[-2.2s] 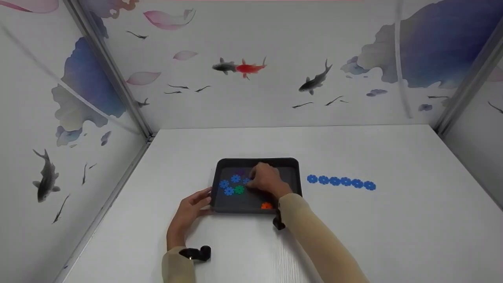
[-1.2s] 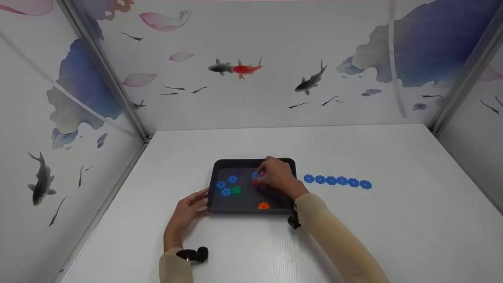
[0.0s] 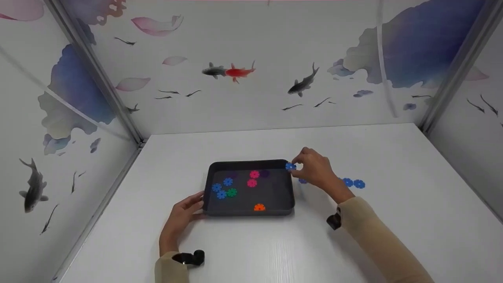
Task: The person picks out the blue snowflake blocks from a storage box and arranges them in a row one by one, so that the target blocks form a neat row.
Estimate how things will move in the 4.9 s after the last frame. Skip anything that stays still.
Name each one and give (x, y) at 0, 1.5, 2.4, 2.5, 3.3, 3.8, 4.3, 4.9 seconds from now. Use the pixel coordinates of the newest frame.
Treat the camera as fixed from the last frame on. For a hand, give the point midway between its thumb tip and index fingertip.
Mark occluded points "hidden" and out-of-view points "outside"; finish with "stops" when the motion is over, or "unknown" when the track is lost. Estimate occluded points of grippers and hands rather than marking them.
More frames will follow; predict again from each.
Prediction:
blue snowflake block: (290, 167) (361, 175) (370, 182) stops
right hand: (294, 169) (364, 178) (375, 184) (374, 184) (333, 173) (304, 175) (277, 177) (250, 185)

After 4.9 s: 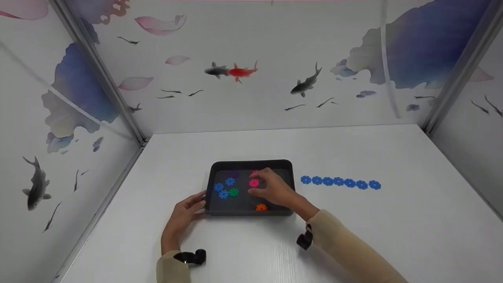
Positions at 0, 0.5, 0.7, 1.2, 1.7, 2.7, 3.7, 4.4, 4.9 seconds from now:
blue snowflake block: (223, 194) (223, 194) (223, 194) (223, 194) (223, 194) (223, 194) (222, 195) (224, 191) (240, 182)
right hand: (253, 185) (237, 188) (233, 190) (230, 191) (227, 193) (227, 194) (228, 196) (232, 193) (245, 184)

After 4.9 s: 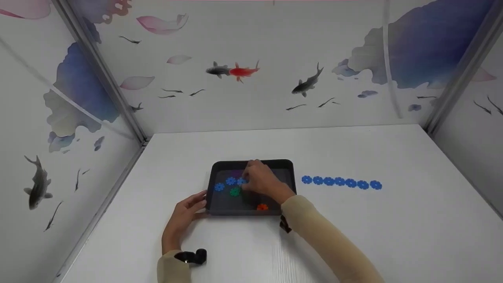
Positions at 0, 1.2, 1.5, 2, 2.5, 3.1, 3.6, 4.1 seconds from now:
blue snowflake block: (241, 182) (300, 167) (321, 169) (355, 170) (383, 178) (389, 184) stops
right hand: (247, 184) (304, 170) (323, 171) (357, 174) (385, 181) (391, 186) (387, 178) (367, 164)

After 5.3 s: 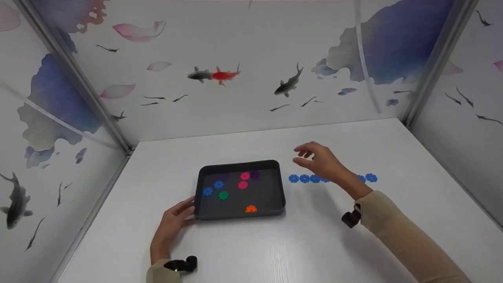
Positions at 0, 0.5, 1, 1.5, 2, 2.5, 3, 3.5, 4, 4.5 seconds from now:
right hand: (297, 157) (272, 163) (250, 169) (237, 174) (225, 180) (218, 185) (214, 188) (213, 190) stops

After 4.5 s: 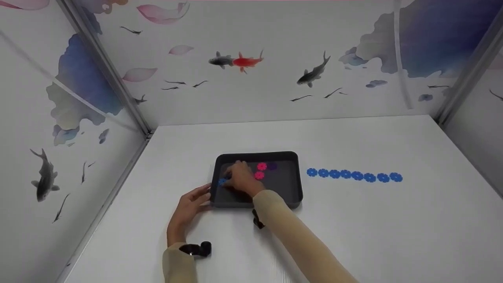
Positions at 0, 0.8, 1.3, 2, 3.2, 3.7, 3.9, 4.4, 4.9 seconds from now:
blue snowflake block: (222, 182) (223, 182) (227, 176) (246, 165) (299, 160) (328, 161) (340, 160) (372, 161) (400, 166)
right hand: (227, 181) (229, 181) (234, 176) (252, 167) (303, 163) (331, 164) (343, 164) (375, 165) (401, 171)

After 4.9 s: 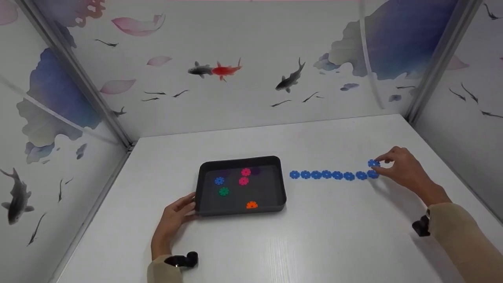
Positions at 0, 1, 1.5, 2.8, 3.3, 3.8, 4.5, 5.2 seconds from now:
blue snowflake block: (373, 164) (385, 173) stops
right hand: (376, 168) (388, 176) (382, 168) (284, 150) (258, 152) (234, 157) (222, 175) (223, 179)

